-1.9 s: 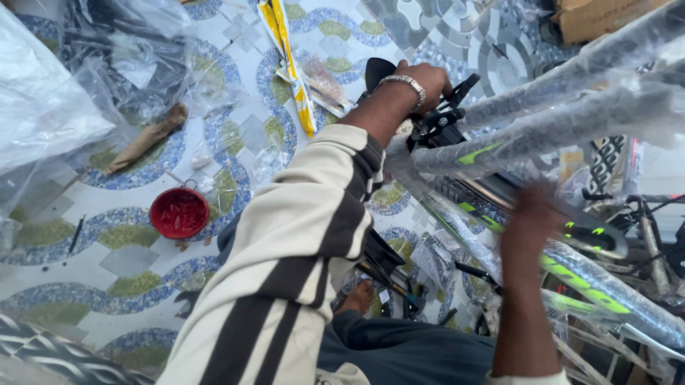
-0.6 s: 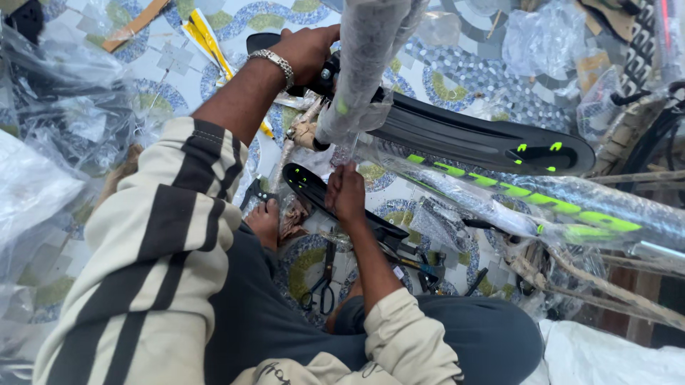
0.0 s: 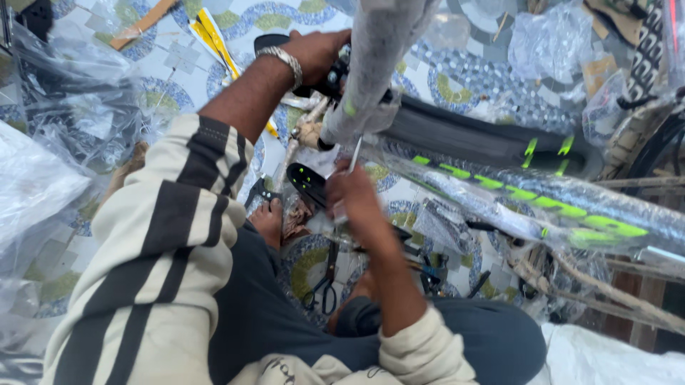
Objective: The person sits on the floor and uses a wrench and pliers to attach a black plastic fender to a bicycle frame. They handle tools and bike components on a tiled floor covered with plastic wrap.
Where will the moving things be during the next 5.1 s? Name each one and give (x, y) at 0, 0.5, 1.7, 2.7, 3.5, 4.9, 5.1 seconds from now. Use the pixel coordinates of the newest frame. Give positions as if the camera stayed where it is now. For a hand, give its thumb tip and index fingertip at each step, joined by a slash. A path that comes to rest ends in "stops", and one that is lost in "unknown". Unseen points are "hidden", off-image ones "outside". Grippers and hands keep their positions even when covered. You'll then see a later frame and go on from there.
silver metal wrench: (351, 171) (357, 178) (334, 172) (334, 171) (346, 154) (354, 183) (343, 168)
left hand: (331, 73)/(358, 35) (326, 69)/(356, 34) (317, 74)/(346, 56) (314, 72)/(343, 60) (322, 74)/(351, 46) (314, 77)/(343, 64) (314, 78)/(341, 65)
right hand: (339, 175)/(340, 168) (342, 182)/(342, 178) (323, 179)/(324, 174) (322, 180)/(326, 169) (335, 154)/(349, 143) (336, 188)/(337, 186) (328, 177)/(331, 172)

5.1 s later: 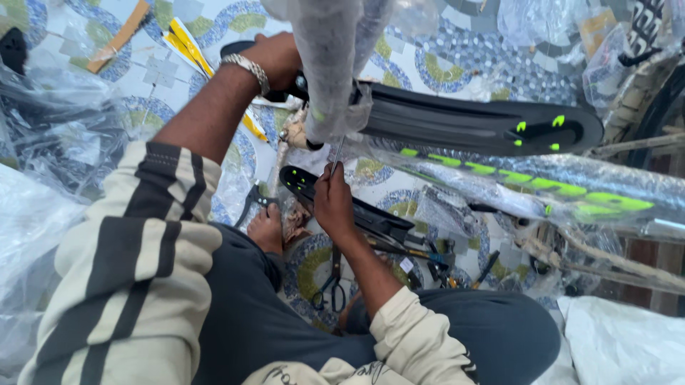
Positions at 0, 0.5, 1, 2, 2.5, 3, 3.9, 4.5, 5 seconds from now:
silver metal wrench: (335, 166) (321, 164) (333, 166) (337, 169) (336, 153) (353, 179) (343, 176) (344, 151) (345, 178)
left hand: (294, 76)/(320, 59) (308, 69)/(316, 46) (306, 71)/(321, 52) (308, 72)/(332, 36) (335, 89)/(330, 38) (317, 70)/(327, 38) (317, 82)/(331, 31) (331, 86)/(332, 38) (320, 73)/(334, 32)
right hand: (321, 177)/(323, 171) (305, 181)/(311, 172) (320, 174)/(327, 163) (326, 172)/(329, 166) (321, 152)/(330, 137) (332, 187)/(336, 183) (330, 197)/(332, 189) (332, 153)/(338, 143) (331, 205)/(333, 192)

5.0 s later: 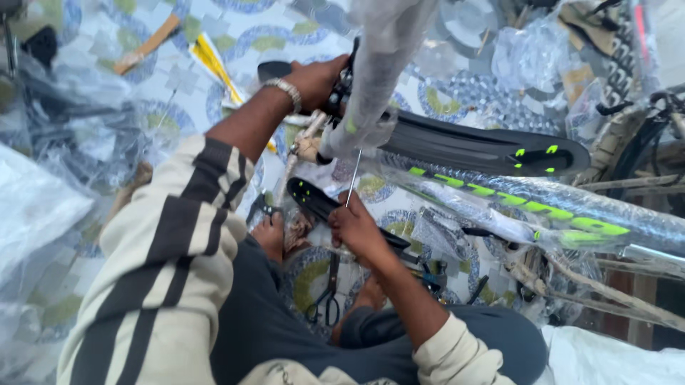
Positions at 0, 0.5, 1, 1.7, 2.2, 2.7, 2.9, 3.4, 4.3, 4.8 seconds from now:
silver metal wrench: (350, 192) (351, 168) (345, 183) (353, 176) (343, 169) (344, 183) (361, 187) (340, 175) (345, 173) (344, 191)
left hand: (335, 94)/(352, 60) (330, 98)/(349, 60) (331, 95)/(351, 61) (341, 101)/(350, 69) (341, 103)/(351, 64) (336, 96)/(350, 61) (342, 98)/(352, 61) (357, 108)/(355, 67) (338, 103)/(348, 67) (325, 93)/(347, 61)
right hand: (336, 217)/(338, 205) (337, 174)/(349, 161) (327, 207)/(332, 199) (338, 177)/(342, 176) (327, 171)/(337, 157) (330, 207)/(334, 198) (340, 204)/(343, 200) (326, 180)/(340, 164) (327, 181)/(335, 171) (329, 212)/(332, 207)

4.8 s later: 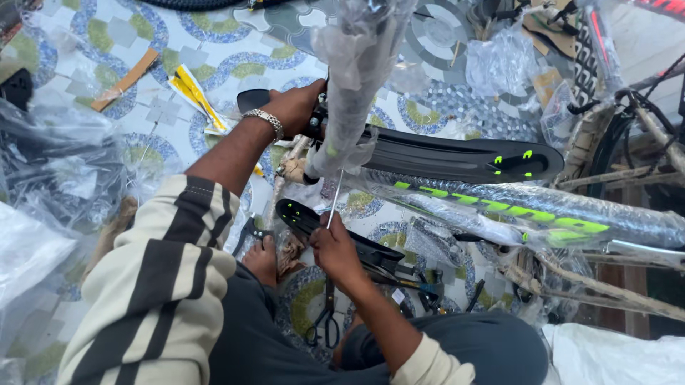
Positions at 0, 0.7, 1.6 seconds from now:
left hand: (306, 115)/(326, 83) (307, 109)/(330, 81) (300, 120)/(318, 104)
right hand: (319, 232)/(322, 226) (310, 217)/(316, 209) (308, 221)/(312, 213)

